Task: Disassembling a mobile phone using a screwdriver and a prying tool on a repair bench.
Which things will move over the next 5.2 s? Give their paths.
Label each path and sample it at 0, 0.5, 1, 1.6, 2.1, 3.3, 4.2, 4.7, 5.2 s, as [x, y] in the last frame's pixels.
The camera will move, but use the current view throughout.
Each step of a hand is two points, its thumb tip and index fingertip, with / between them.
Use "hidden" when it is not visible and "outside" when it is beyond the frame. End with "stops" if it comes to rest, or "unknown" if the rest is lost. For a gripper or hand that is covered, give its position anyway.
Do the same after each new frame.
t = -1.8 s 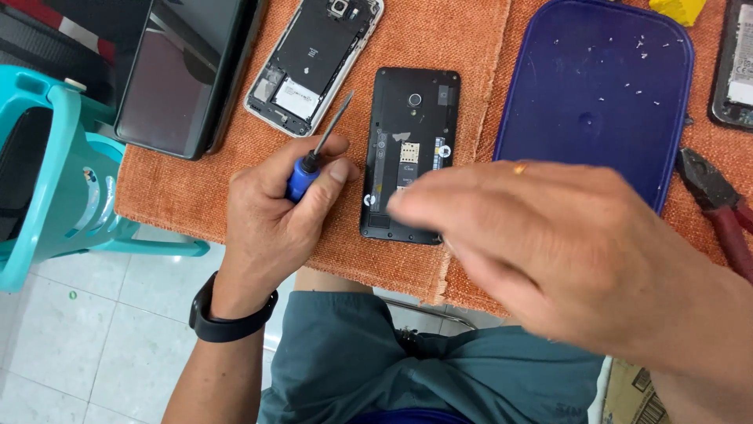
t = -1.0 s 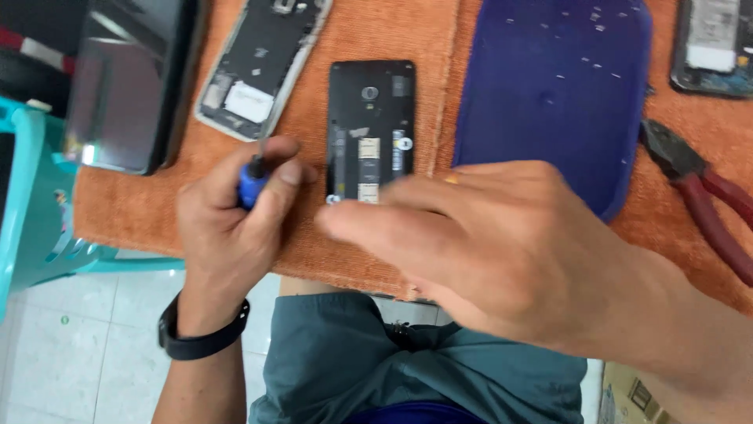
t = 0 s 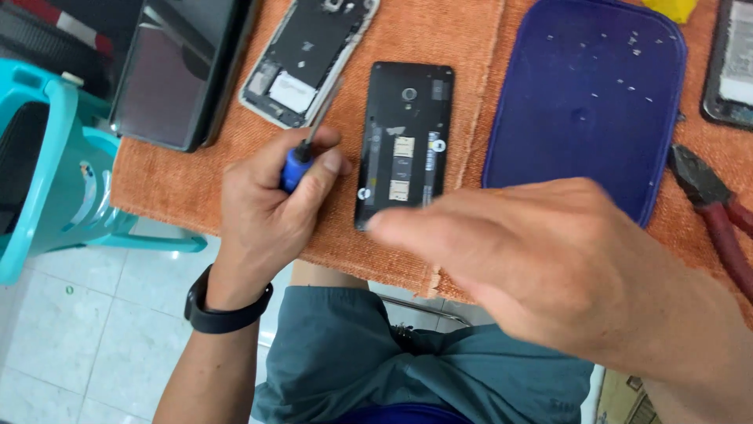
left hand: [331, 158]/[332, 139] [334, 157]/[337, 143] [335, 157]/[338, 140] [336, 158]/[339, 142] [344, 166]/[342, 144] [331, 161]/[339, 147] stops
right hand: [438, 271]/[393, 216] [434, 223]/[388, 206] [420, 216]/[409, 194] [427, 211]/[407, 190] [423, 224]/[409, 195] [418, 225]/[443, 237] [427, 240]/[382, 209] [425, 244]/[442, 248] [431, 267]/[369, 230]

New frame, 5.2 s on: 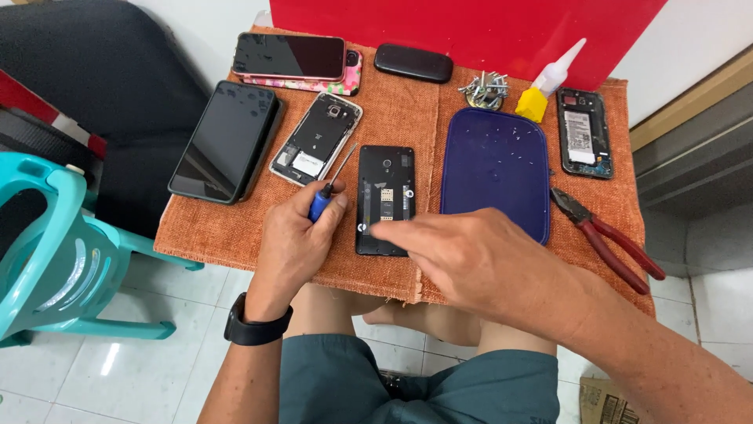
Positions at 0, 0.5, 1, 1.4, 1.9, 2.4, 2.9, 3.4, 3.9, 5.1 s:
blue-handled flathead screwdriver: [325, 192] [327, 193] [322, 192] [323, 193] [328, 196] [327, 193] [326, 195] [320, 197] [322, 192] [340, 200]
right hand: [419, 256]/[378, 231] [421, 242]/[406, 226] [409, 242]/[414, 245] [414, 233]/[384, 215] [410, 235]/[400, 214] [413, 241]/[384, 226] [418, 235]/[398, 217] [433, 238]/[391, 226] [423, 243]/[388, 232] [413, 237]/[397, 225]

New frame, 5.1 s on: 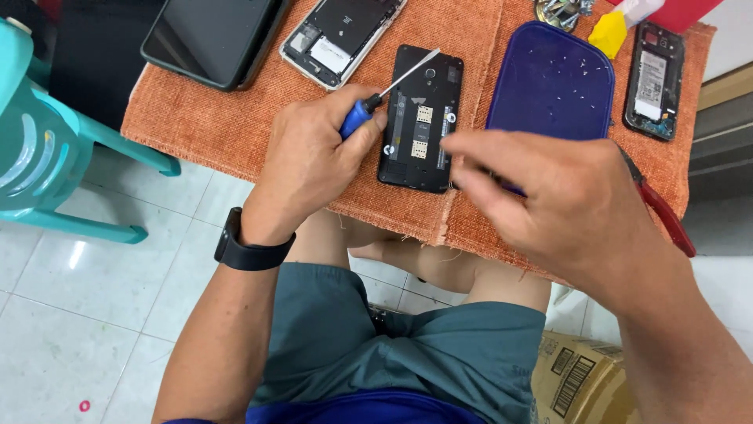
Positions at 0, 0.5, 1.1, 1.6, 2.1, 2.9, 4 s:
right hand: [466, 166]/[450, 147] [468, 170]/[449, 148] [472, 161]/[458, 142] [468, 175]/[444, 155] [473, 175]/[439, 143] [474, 162]/[441, 133] [485, 177]/[450, 133]

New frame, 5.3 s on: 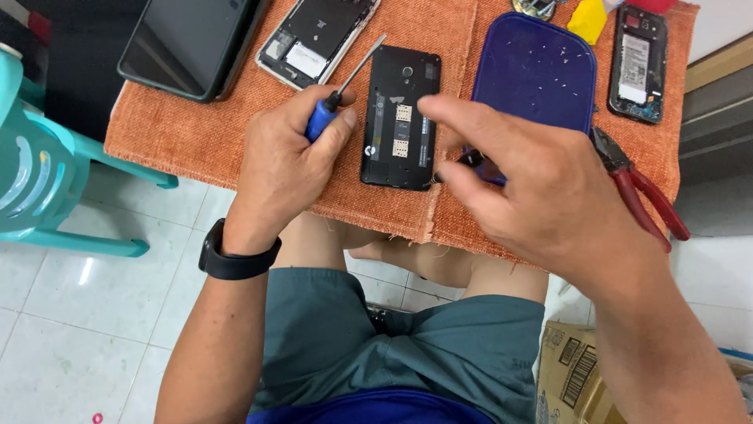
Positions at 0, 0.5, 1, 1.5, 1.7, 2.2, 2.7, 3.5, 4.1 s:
blue-handled flathead screwdriver: [331, 104] [331, 106] [332, 106] [333, 106] [333, 105] [334, 105] [322, 112] [308, 91] [314, 92]
left hand: [350, 112]/[354, 106] [351, 115]/[353, 109] [350, 114]/[354, 109] [349, 116]/[351, 102] [346, 116]/[351, 101] [346, 116]/[351, 98] [341, 121]/[356, 105] [336, 103]/[341, 99] [343, 102]/[348, 103]
right hand: [456, 159]/[431, 105] [449, 159]/[438, 105] [440, 159]/[429, 124] [390, 152]/[380, 122] [387, 151]/[376, 120] [386, 151]/[372, 119] [373, 151]/[313, 110] [382, 143]/[325, 122] [394, 141]/[342, 120]

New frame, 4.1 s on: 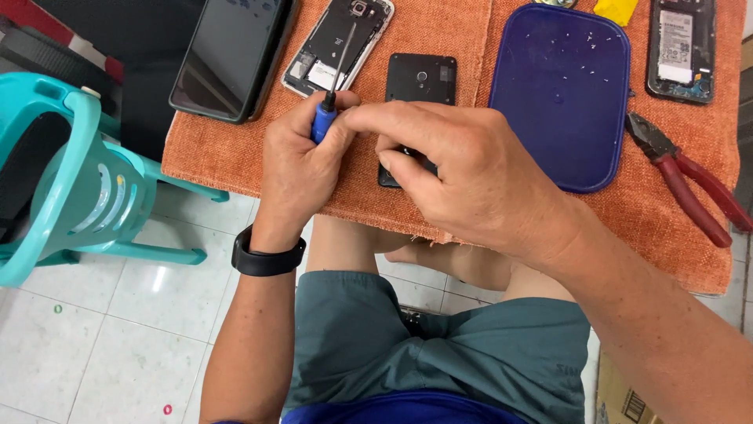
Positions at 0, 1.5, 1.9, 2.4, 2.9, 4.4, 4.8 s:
blue-handled flathead screwdriver: [327, 105] [330, 106] [330, 107] [330, 107] [325, 105] [276, 88] [297, 96]
left hand: [354, 112]/[360, 112] [354, 114]/[361, 113] [353, 116]/[360, 111] [352, 117]/[364, 113] [347, 121]/[354, 113] [308, 84]/[311, 58] [329, 97]/[334, 81]
right hand: [397, 144]/[344, 129] [394, 139]/[344, 128] [394, 146]/[341, 131] [397, 154]/[332, 121] [372, 132]/[345, 119] [355, 145]/[344, 141] [364, 138]/[334, 112]

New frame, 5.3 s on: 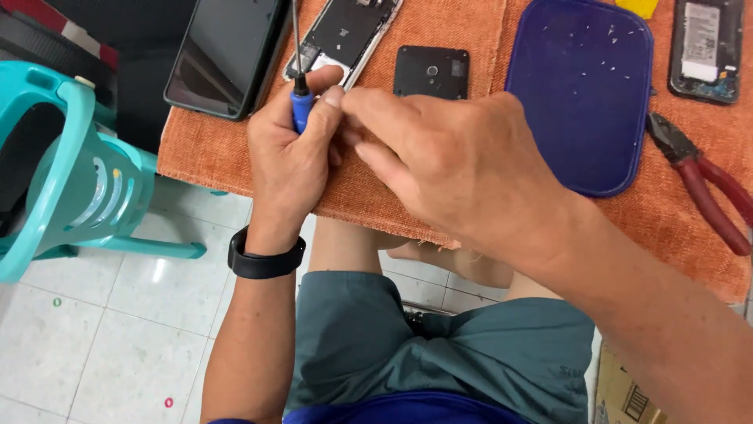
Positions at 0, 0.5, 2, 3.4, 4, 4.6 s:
blue-handled flathead screwdriver: [301, 91] [305, 93] [315, 96] [184, 56] [260, 1] [352, 97]
left hand: [333, 93]/[341, 78] [338, 97]/[346, 83] [345, 102]/[357, 99] [214, 40]/[182, 67] [261, 26]/[241, 42] [368, 95]/[335, 121]
right hand: [361, 128]/[361, 106] [386, 159]/[316, 132] [399, 148]/[336, 122] [409, 151]/[362, 115] [413, 138]/[389, 107] [385, 140]/[365, 126]

